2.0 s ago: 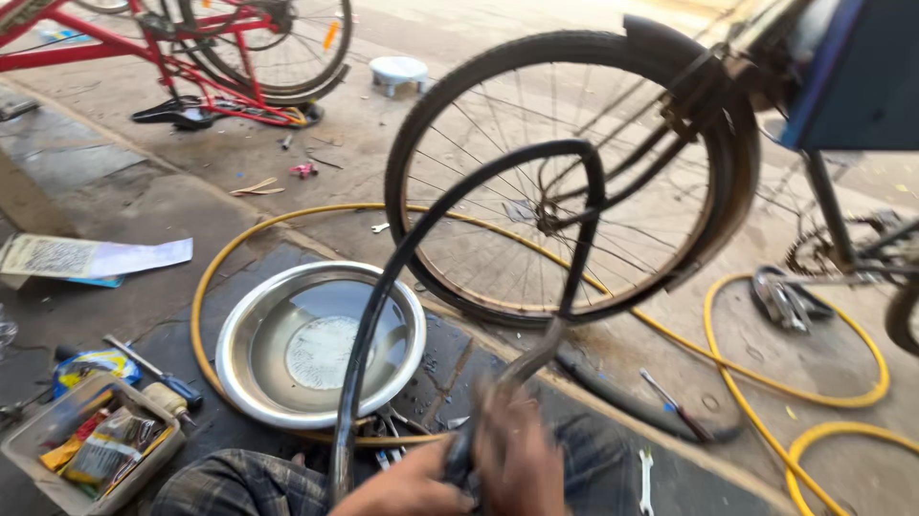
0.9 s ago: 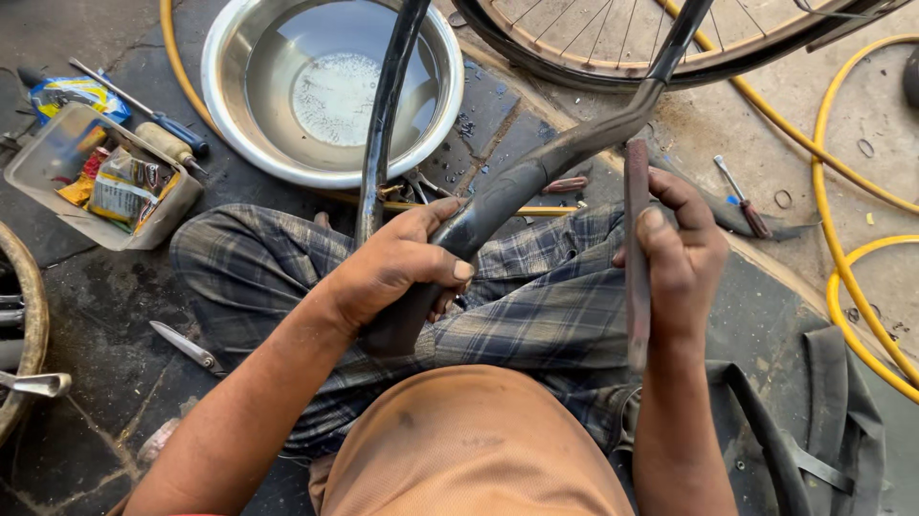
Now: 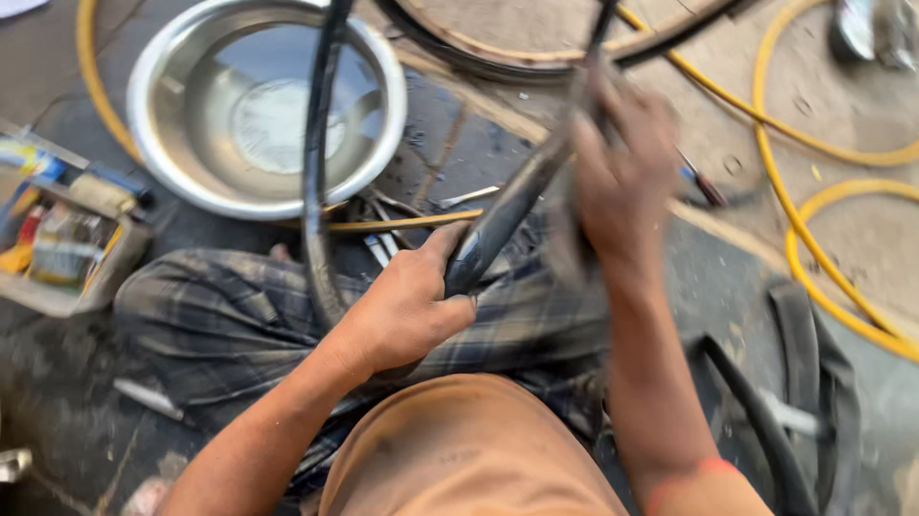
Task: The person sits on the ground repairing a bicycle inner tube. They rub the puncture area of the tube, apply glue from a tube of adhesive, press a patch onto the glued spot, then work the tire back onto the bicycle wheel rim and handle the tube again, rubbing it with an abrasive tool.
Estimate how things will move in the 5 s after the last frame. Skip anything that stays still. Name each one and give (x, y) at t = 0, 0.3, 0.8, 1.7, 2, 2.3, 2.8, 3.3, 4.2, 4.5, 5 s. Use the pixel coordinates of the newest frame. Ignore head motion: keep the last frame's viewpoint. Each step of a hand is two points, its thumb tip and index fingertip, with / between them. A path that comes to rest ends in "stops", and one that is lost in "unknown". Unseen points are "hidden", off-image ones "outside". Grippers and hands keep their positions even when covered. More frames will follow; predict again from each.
black bicycle inner tube: (500, 222) (483, 280) (448, 208) (491, 226) (492, 264) (458, 203) (489, 192) (479, 263) (497, 211) (477, 231) (484, 233)
flat abrasive file: (577, 186) (510, 259) (591, 253) (572, 159) (519, 213) (595, 212) (499, 313) (512, 270) (584, 91) (508, 246) (519, 166)
left hand: (469, 304)/(468, 226) (475, 325)/(473, 245) (416, 281)/(445, 228) (461, 300)/(484, 228) (481, 322)/(490, 245) (432, 278)/(454, 216) (443, 298)/(451, 217) (478, 300)/(479, 227) (470, 298)/(490, 225) (468, 303)/(493, 244) (471, 294)/(493, 248)
right hand: (572, 134)/(583, 93) (497, 199)/(498, 160) (590, 214)/(598, 175) (604, 98)/(619, 47) (514, 148)/(518, 117) (604, 175)/(598, 146) (481, 277)/(477, 220) (493, 210)/(489, 159) (606, 51)/(622, 16) (517, 195)/(518, 166) (539, 97)/(552, 53)

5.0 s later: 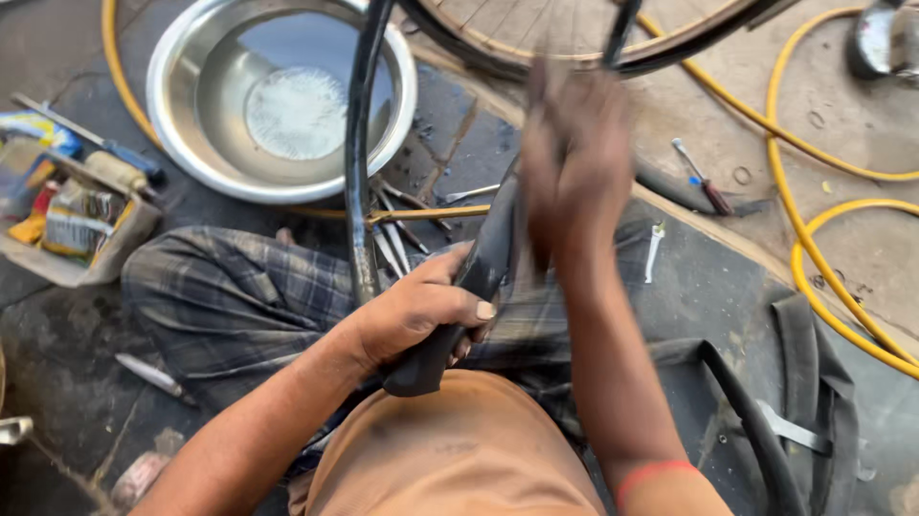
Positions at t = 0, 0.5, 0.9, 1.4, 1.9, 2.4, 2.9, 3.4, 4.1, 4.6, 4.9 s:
black bicycle inner tube: (495, 244) (473, 219) (494, 231) (398, 198) (396, 208) (378, 85) (394, 86) (386, 232) (453, 249) (453, 250) (463, 246)
flat abrasive file: (534, 179) (538, 307) (578, 272) hidden hidden hidden hidden (456, 289) stops
red and yellow glue tube: (33, 215) (33, 215) (33, 215) (33, 215) (33, 215) (46, 218) (36, 201) (180, 232) (520, 307) (497, 307) (501, 302)
left hand: (479, 304)/(503, 258) (448, 294)/(478, 238) (457, 301)/(482, 237) (390, 279)/(409, 220) (376, 279)/(400, 223) (447, 251)/(443, 209) (441, 275)/(442, 247) (360, 292)/(354, 233) (409, 339)/(434, 326) (432, 333)/(436, 328) (429, 315)/(439, 342)
right hand: (559, 113)/(575, 70) (533, 268)/(529, 230) (591, 184)/(588, 163) (628, 188)/(631, 170) (431, 163)/(400, 115) (94, 213)/(77, 201) (64, 197)/(65, 187) unknown

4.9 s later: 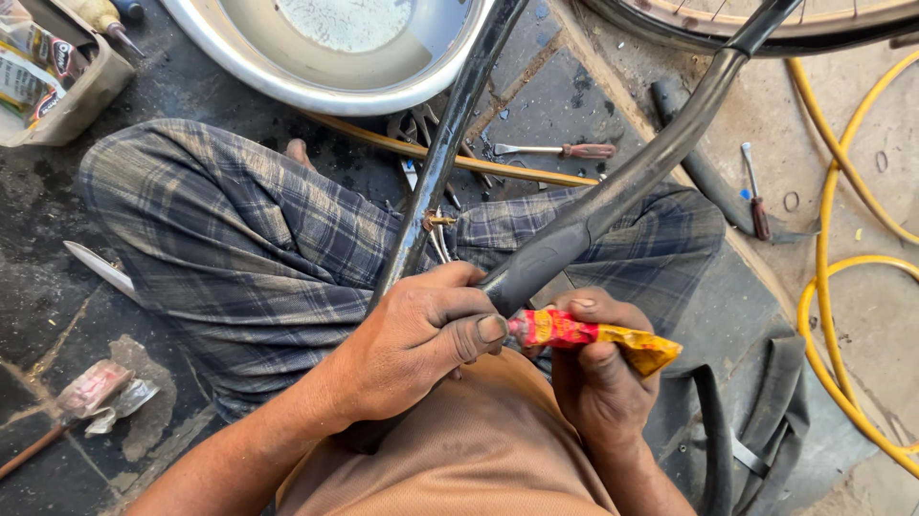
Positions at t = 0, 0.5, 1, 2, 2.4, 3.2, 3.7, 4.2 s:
red and yellow glue tube: (592, 337) (644, 306) (634, 302) (636, 293) (631, 294) (635, 293) (628, 292) (612, 299)
left hand: (500, 326)/(491, 346) (501, 327)/(497, 348) (507, 334)/(492, 344) (507, 331)/(492, 341) (509, 329)/(496, 340) (510, 354)/(509, 339) stops
right hand: (606, 351)/(583, 312) (661, 321)/(640, 279) (647, 307)/(634, 271) (640, 298)/(634, 268) (627, 299)/(621, 266) (653, 291)/(627, 269) (643, 290)/(618, 267) (633, 298)/(614, 268)

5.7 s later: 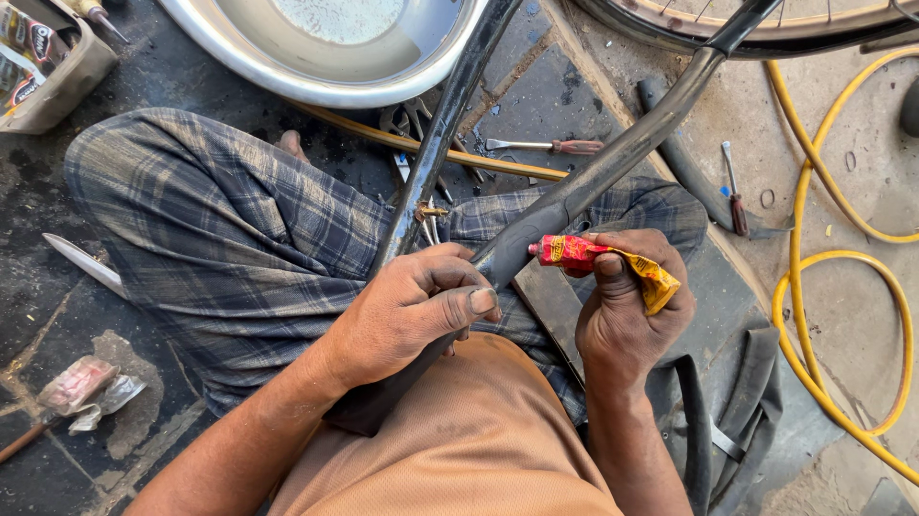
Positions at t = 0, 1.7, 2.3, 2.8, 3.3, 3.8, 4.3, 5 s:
black bicycle inner tube: (524, 234) (504, 191) (495, 213) (504, 226) (499, 185) (510, 218) (505, 201) (505, 192)
red and yellow glue tube: (603, 262) (636, 236) (547, 267) (542, 270) (526, 266) (546, 265) (584, 275) (577, 279)
left hand: (487, 298)/(494, 317) (447, 278)/(435, 257) (465, 290)/(450, 259) (473, 303)/(462, 274) (455, 263)/(438, 231) (473, 295)/(470, 269) (468, 280)/(457, 247) (465, 277)/(453, 243)
right hand: (603, 256)/(608, 242) (616, 235)/(598, 230) (522, 272)/(513, 200) (525, 284)/(509, 203) (522, 268)/(519, 180) (540, 289)/(530, 190) (540, 293)/(522, 209) (543, 280)/(537, 207)

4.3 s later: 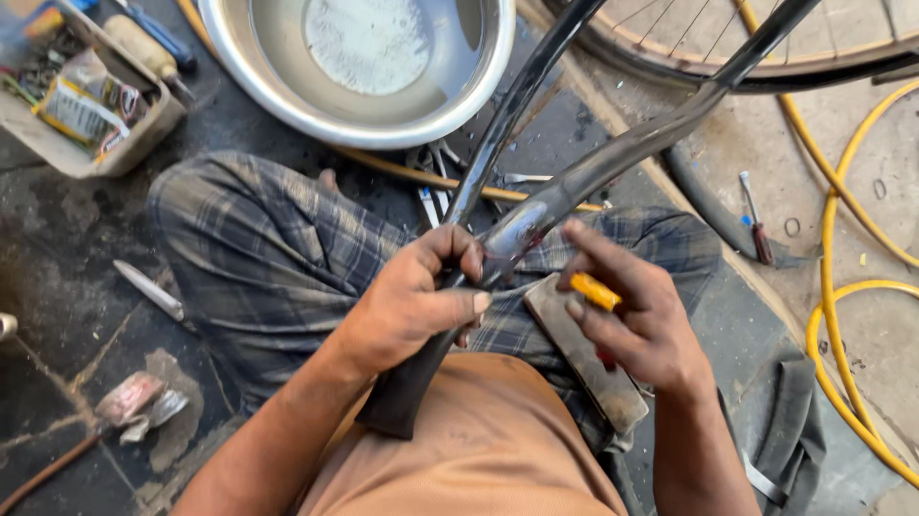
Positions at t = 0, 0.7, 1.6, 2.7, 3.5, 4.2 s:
black bicycle inner tube: (520, 232) (519, 224) (521, 238) (532, 241) (535, 246) (517, 221)
red and yellow glue tube: (597, 301) (591, 305) (562, 284) (591, 331) (577, 316) (535, 288)
left hand: (487, 304)/(476, 274) (483, 301)/(472, 270) (491, 309)/(480, 279) (498, 328)/(486, 303) (500, 336)/(493, 309) (472, 295)/(461, 265)
right hand: (555, 318)/(537, 240) (558, 306)/(551, 237) (537, 297)/(535, 229) (575, 330)/(570, 272) (549, 324)/(542, 248) (522, 289)/(544, 218)

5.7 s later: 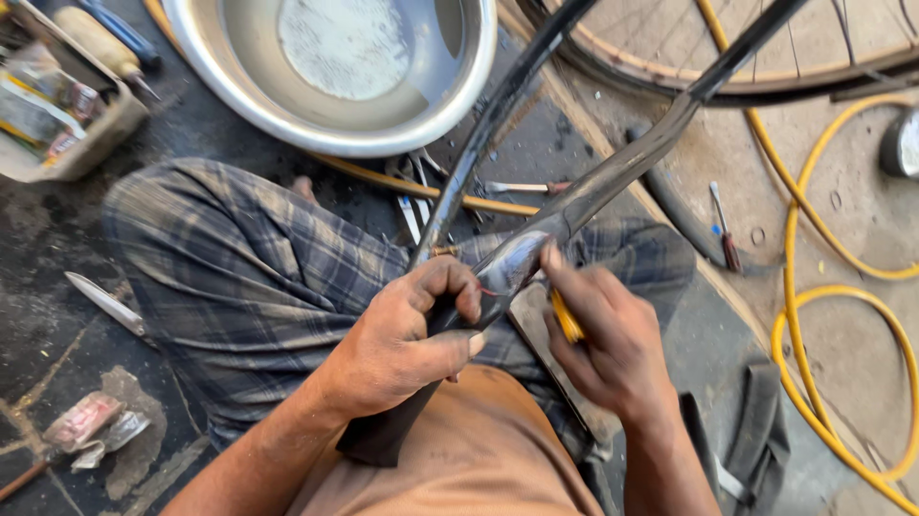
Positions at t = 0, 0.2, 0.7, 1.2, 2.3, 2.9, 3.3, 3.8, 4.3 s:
black bicycle inner tube: (514, 261) (518, 268) (512, 255) (514, 251) (508, 244) (499, 230) (524, 206) (546, 211) (536, 219)
red and yellow glue tube: (567, 318) (561, 312) (573, 330) (551, 331) (546, 342) (638, 322) (654, 219) (195, 83) outside
left hand: (481, 347)/(471, 318) (485, 346)/(472, 316) (471, 337)/(458, 304) (477, 341)/(466, 310) (467, 324)/(455, 292) (458, 302)/(449, 273) (502, 255)/(506, 227) (531, 259)/(528, 220) (535, 245)/(537, 210)
right hand: (553, 317)/(549, 255) (544, 311)/(551, 246) (542, 324)/(541, 272) (532, 324)/(532, 271) (521, 337)/(518, 273) (643, 298)/(630, 265) (646, 199)/(621, 165) (221, 87)/(202, 64) outside

